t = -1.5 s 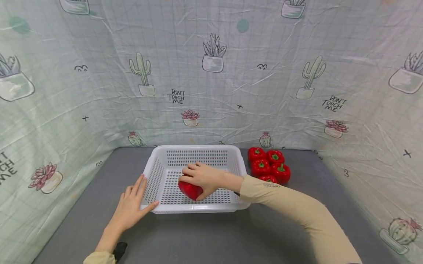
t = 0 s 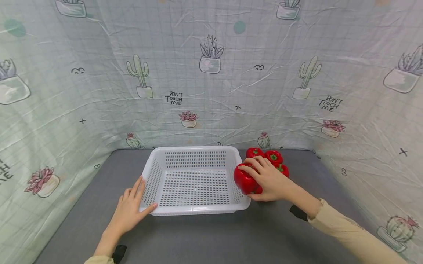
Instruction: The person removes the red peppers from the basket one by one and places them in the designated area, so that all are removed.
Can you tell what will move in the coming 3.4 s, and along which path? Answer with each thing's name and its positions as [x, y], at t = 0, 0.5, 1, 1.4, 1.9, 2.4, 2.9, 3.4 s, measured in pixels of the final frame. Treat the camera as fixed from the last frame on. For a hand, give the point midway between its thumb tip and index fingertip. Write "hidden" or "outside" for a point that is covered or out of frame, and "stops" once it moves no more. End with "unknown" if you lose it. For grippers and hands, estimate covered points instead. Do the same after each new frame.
red bell pepper: [246, 179] [271, 179] [287, 182] [289, 186] [288, 188] stops
right hand: [243, 183] [269, 182] [284, 185] [288, 189] [285, 189] [283, 191] stops

